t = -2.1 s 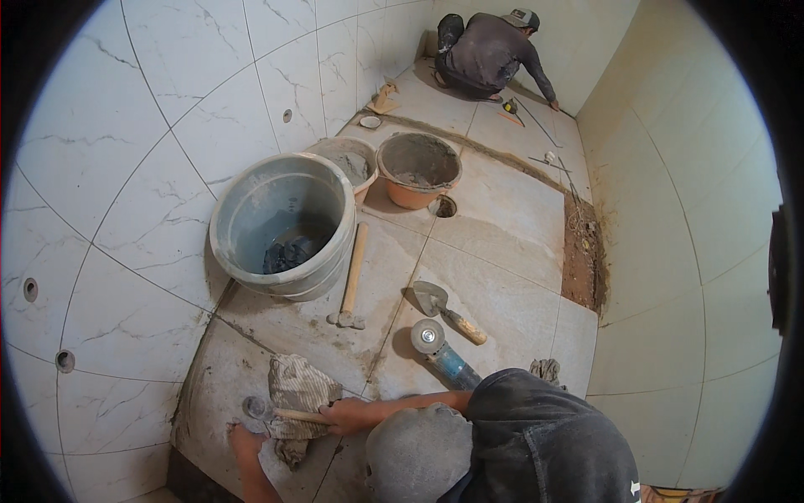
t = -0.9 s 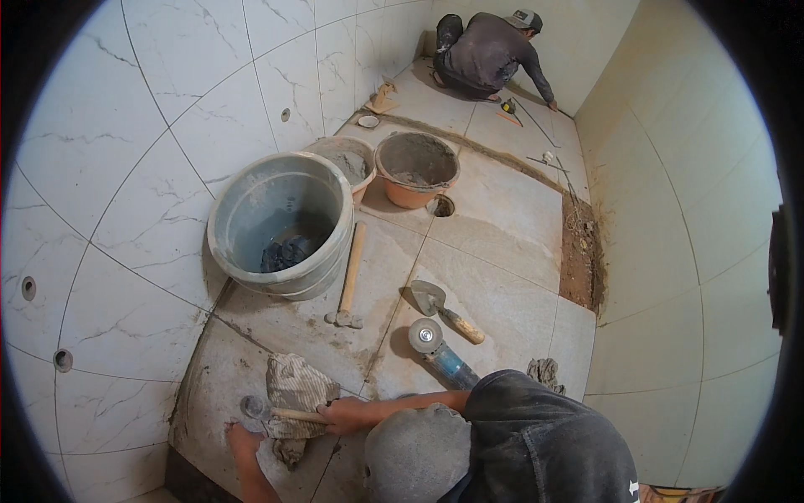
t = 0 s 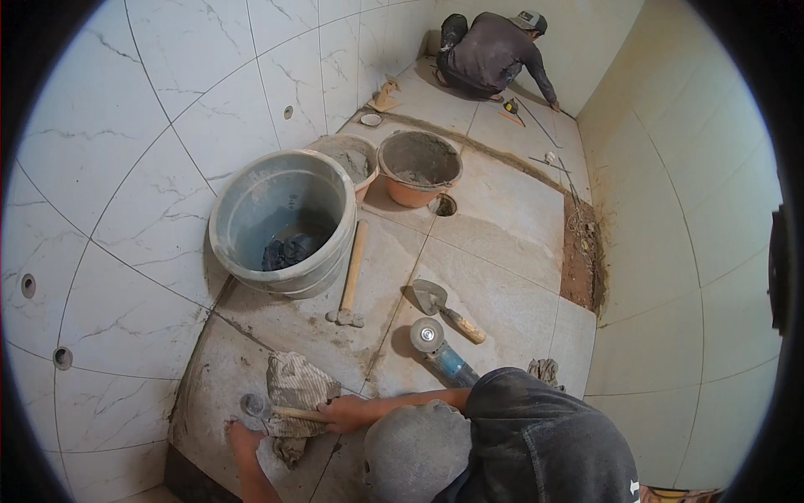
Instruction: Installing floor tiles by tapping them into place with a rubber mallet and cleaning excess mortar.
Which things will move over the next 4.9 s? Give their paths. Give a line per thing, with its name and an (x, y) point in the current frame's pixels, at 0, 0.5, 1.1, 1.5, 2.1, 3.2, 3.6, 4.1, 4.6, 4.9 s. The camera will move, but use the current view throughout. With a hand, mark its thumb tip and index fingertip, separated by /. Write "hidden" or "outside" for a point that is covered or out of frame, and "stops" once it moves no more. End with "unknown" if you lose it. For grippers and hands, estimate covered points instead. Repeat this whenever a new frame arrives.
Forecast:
left hand: (266, 436)/(230, 419) (266, 436)/(234, 422) (266, 435)/(233, 421) (266, 436)/(233, 421) (263, 436)/(233, 423) (265, 435)/(235, 424) (266, 435)/(236, 424) (264, 436)/(234, 423) (258, 432)/(241, 428) (257, 429)/(246, 431)

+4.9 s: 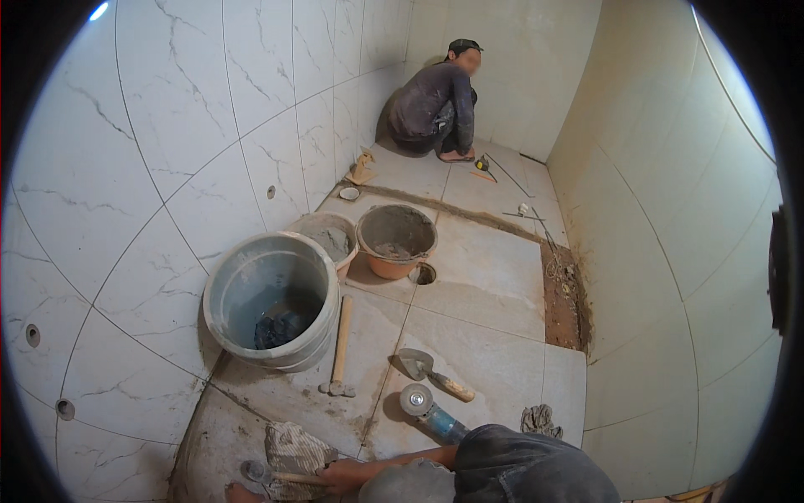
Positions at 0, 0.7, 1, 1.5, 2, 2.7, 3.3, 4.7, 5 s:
rubber mallet with wooden handle: (282, 479) (284, 474) (292, 469) (282, 476) (281, 477) (280, 476) (289, 467) (231, 447) (227, 451)
left hand: (258, 495)/(247, 497) (267, 498)/(241, 488) (282, 497)/(253, 486) (264, 499)/(238, 492) (266, 501)/(237, 492) (264, 499)/(235, 489) (271, 494)/(245, 482) (279, 498)/(238, 482) (279, 498)/(238, 482)

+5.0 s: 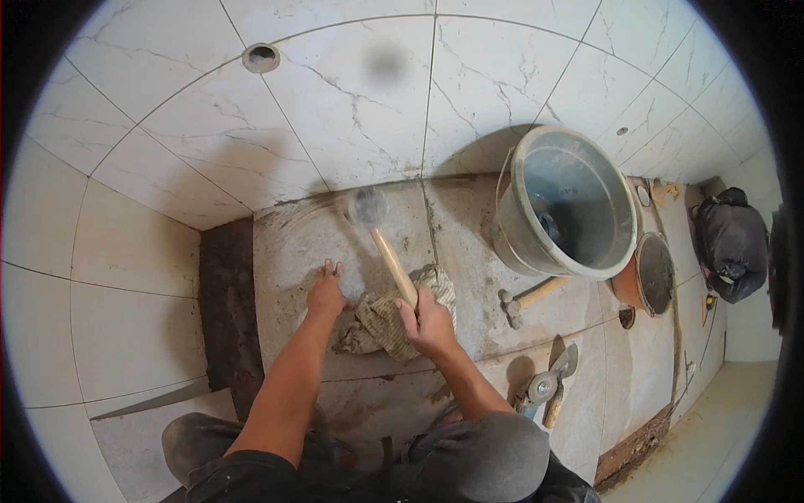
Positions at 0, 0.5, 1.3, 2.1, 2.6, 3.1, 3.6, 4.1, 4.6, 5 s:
rubber mallet with wooden handle: (383, 245) (381, 242) (398, 198) (367, 243) (360, 217) (326, 236) (322, 229) (307, 240) (324, 246) (305, 239)
left hand: (351, 309)/(337, 262) (350, 310)/(336, 264) (347, 307)/(336, 262) (347, 305)/(348, 259) (356, 309)/(344, 261) (309, 328)/(292, 282) (312, 329)/(293, 283) (310, 329)/(292, 282) (306, 329)/(288, 284) (298, 320)/(283, 277)
right hand: (400, 302)/(413, 292) (395, 295)/(409, 287) (405, 276)/(420, 272) (394, 282)/(408, 276) (386, 276)/(400, 269) (364, 280)/(376, 271) (357, 278)/(369, 269) (346, 282)/(360, 273) (349, 295)/(361, 282) (352, 291)/(363, 272)

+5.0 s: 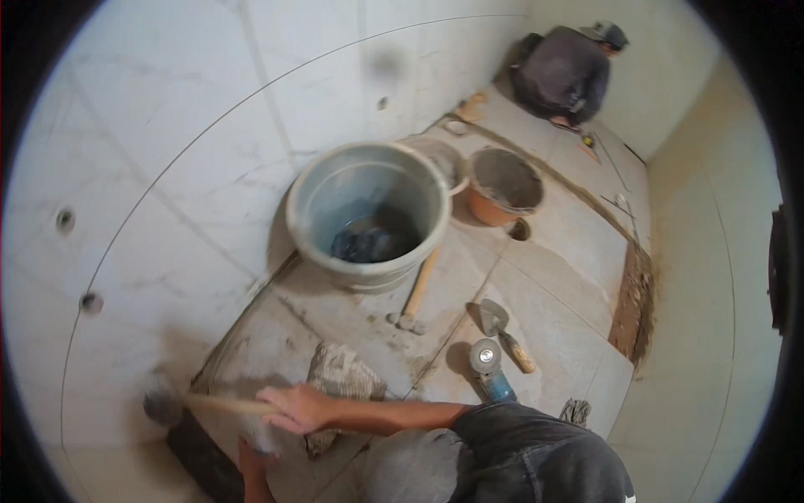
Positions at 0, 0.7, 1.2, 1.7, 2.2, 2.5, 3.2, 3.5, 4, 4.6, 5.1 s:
rubber mallet with wooden handle: (211, 405) (271, 387) (300, 391) (304, 386) (297, 384) (293, 375) (231, 366) (235, 381) (252, 385) (266, 402) (246, 407)
left hand: (279, 456)/(243, 432) (265, 449)/(238, 426) (272, 441)/(252, 426) (195, 434)/(193, 426) (270, 482)/(237, 460) (282, 473)/(242, 453) (283, 470)/(245, 450) (286, 470)/(246, 450) (282, 468)/(244, 447) (286, 470)/(246, 450) (279, 475)/(241, 454)
right hand: (270, 416)/(267, 397) (318, 417)/(323, 405) (345, 411)/(346, 401) (348, 412)/(350, 400) (340, 409)/(350, 400) (321, 403)/(339, 401) (260, 411)/(271, 401) (267, 412)/(275, 401) (272, 420)/(281, 408) (290, 417)/(298, 403) (277, 425)/(284, 410)

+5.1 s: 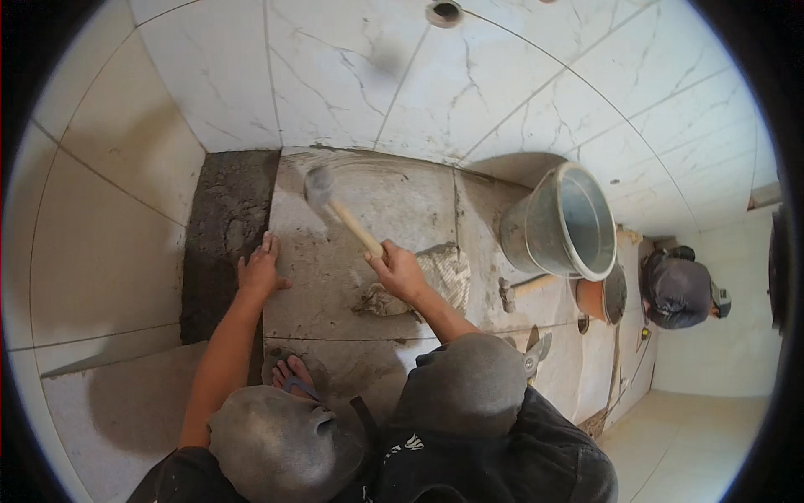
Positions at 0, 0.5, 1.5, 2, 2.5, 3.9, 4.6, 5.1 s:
rubber mallet with wooden handle: (344, 216) (443, 211) (439, 257) (366, 264) stops
dirty striped rag: (417, 284) (417, 284) (417, 284) (438, 286) (434, 273) (458, 208) (460, 266) (449, 207)
left hand: (286, 290)/(274, 239) (283, 291)/(268, 239) (277, 282)/(266, 239) (362, 302)/(362, 262) (343, 306)/(364, 283) (330, 289)/(309, 232) (322, 293)/(301, 235) (333, 290)/(310, 235)
right hand: (369, 257)/(381, 254) (430, 259)/(438, 261) (429, 301)/(432, 301) (399, 310)/(415, 281) (454, 293)/(460, 280) (462, 191)/(469, 184) (450, 281)/(459, 259) (447, 225)/(451, 206)

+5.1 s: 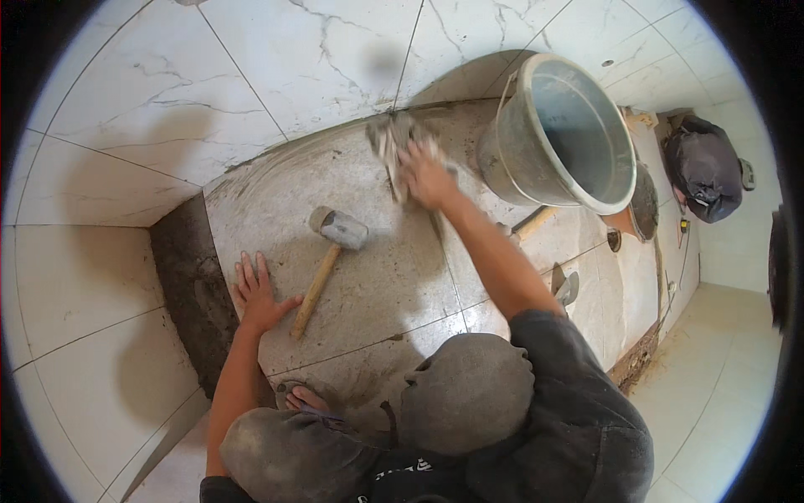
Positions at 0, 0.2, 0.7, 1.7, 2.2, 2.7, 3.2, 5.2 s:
rubber mallet with wooden handle: (327, 260) (327, 260) (327, 260) (327, 260) (327, 260) (346, 284) (425, 244) (339, 184)
dirty striped rag: (402, 151) (438, 265) (394, 138) (405, 157) (504, 289) stops
right hand: (404, 177)/(402, 152) (437, 292)/(432, 265) (401, 148)/(391, 129) (415, 185)/(402, 156) (511, 298)/(512, 273) (368, 324)/(357, 317) (445, 273)/(441, 274) (363, 188)/(377, 196)

